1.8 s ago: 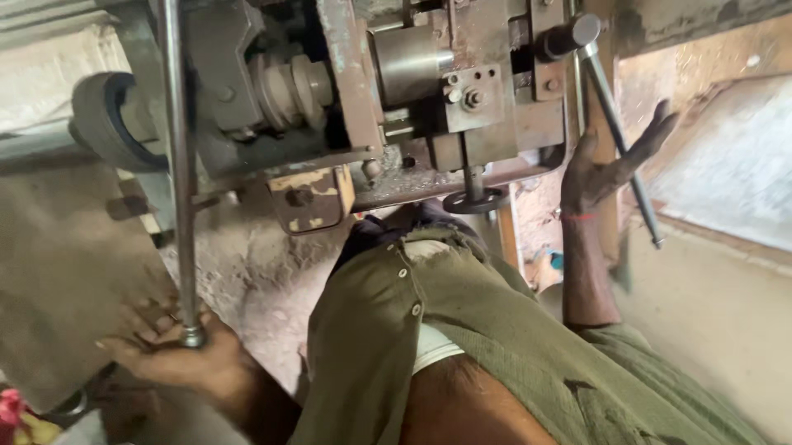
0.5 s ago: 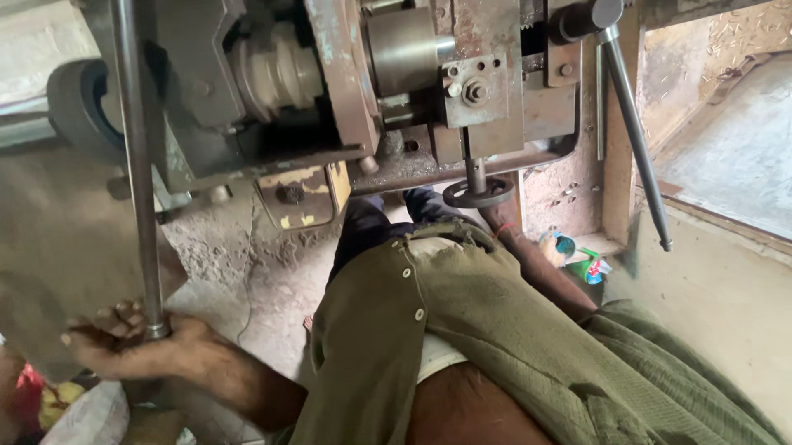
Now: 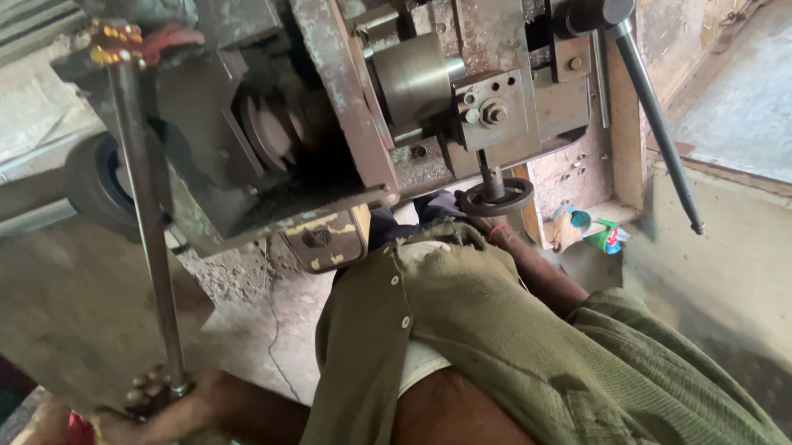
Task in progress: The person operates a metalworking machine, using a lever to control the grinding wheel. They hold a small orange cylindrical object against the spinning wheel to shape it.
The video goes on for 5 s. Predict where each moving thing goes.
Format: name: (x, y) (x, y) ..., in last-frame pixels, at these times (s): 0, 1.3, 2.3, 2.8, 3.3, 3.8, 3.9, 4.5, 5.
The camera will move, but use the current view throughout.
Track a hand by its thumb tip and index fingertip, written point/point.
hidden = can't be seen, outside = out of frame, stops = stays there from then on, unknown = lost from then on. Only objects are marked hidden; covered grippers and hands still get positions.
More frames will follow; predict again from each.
long steel lever: (150, 222) (132, 207) (136, 213) (134, 215) (135, 215) (131, 208) (132, 209) (152, 210) (139, 218)
left hand: (143, 376)/(105, 411) (86, 407)/(100, 392) (98, 408)/(102, 390) (96, 406)/(107, 396) (95, 406)/(109, 396) (88, 403)/(103, 391) (87, 404)/(100, 390) (164, 365)/(118, 393) (132, 381)/(92, 414)
right hand: (450, 198)/(457, 198) (510, 209)/(517, 209) (541, 187)/(512, 213) (548, 182)/(518, 211) (550, 178)/(519, 211) (466, 205)/(465, 208) (499, 201)/(492, 206) (476, 204)/(478, 199) (467, 215)/(468, 206)

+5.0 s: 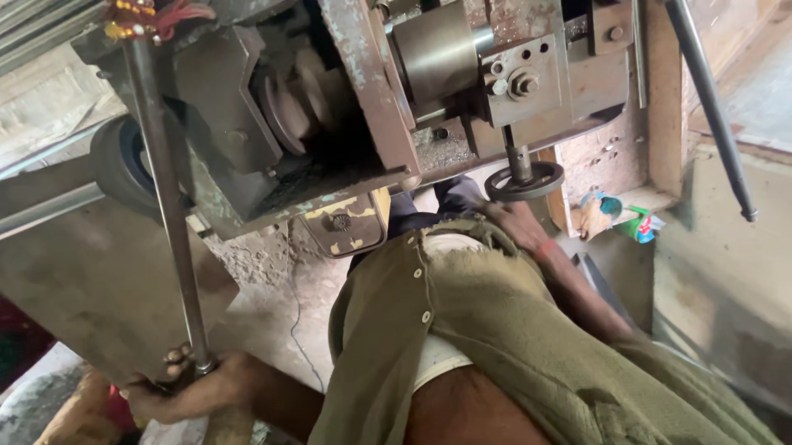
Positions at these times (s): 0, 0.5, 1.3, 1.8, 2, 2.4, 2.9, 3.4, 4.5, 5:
left hand: (167, 362)/(131, 393) (156, 378)/(134, 374) (137, 390)/(139, 367) (154, 385)/(133, 380) (139, 390)/(133, 370) (188, 352)/(149, 385) (148, 390)/(136, 377) (171, 350)/(138, 374) (167, 357)/(130, 378) (189, 348)/(152, 383)
right hand: (497, 202)/(498, 192) (518, 195)/(513, 202) (592, 160)/(558, 197) (501, 201)/(498, 203) (528, 183)/(525, 183) (520, 190)/(518, 182) (526, 188)/(522, 176) (579, 164)/(540, 174) (517, 184)/(516, 178) (518, 186)/(514, 181)

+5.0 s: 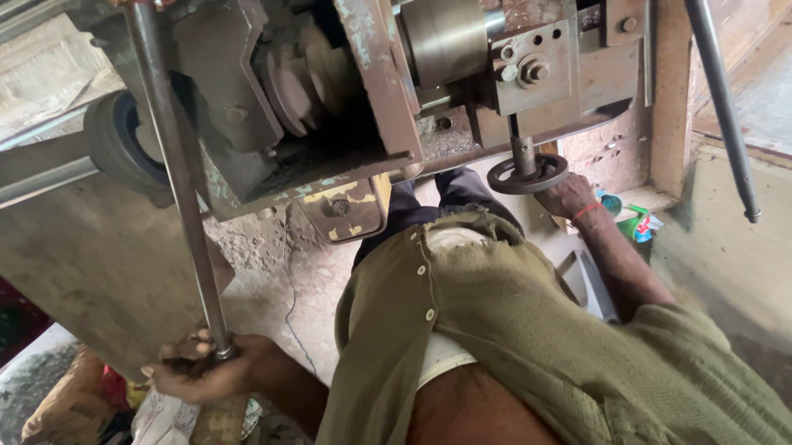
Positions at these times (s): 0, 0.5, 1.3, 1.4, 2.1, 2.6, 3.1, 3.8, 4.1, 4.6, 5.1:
long steel lever: (179, 179) (147, 186) (169, 180) (175, 177) (172, 176) (179, 180) (167, 177) (169, 177) (168, 176) (165, 169) (172, 175)
round metal handwheel: (527, 173) (510, 178) (529, 178) (532, 178) (528, 175) stops
left hand: (190, 337)/(153, 371) (153, 354)/(108, 385) (138, 381)/(137, 355) (150, 379)/(137, 356) (206, 351)/(137, 368) (179, 351)/(139, 384) (163, 377)/(131, 364) (131, 381)/(140, 355) (131, 380)/(141, 357) (130, 375)/(138, 352) (181, 359)/(141, 372)
right hand: (524, 182)/(520, 177) (508, 186)/(507, 172) (596, 158)/(567, 196) (600, 159)/(567, 196) (517, 184)/(515, 186) (525, 181)/(513, 177) (528, 180)/(521, 176) (595, 152)/(559, 186) (595, 148)/(558, 179) (505, 184)/(506, 183) (520, 180)/(508, 176)

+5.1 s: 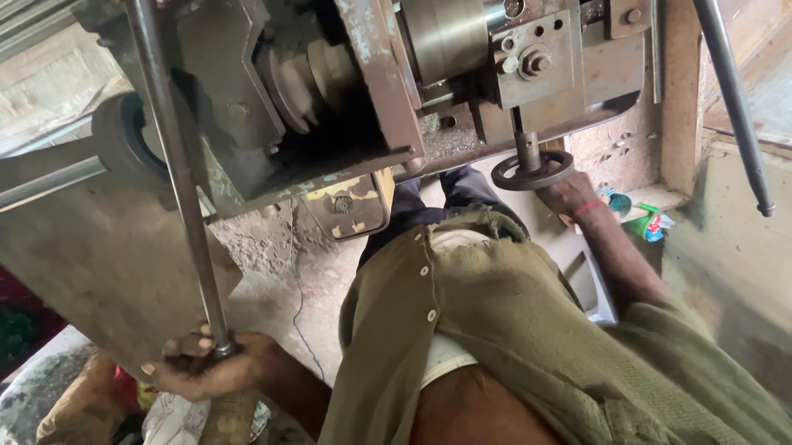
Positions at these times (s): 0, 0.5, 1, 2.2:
left hand: (187, 352)/(149, 365) (134, 374)/(150, 354) (140, 372)/(152, 349) (131, 366)/(147, 343)
right hand: (525, 176)/(514, 172) (542, 178)/(539, 169) (601, 152)/(554, 161) (553, 186)/(543, 185)

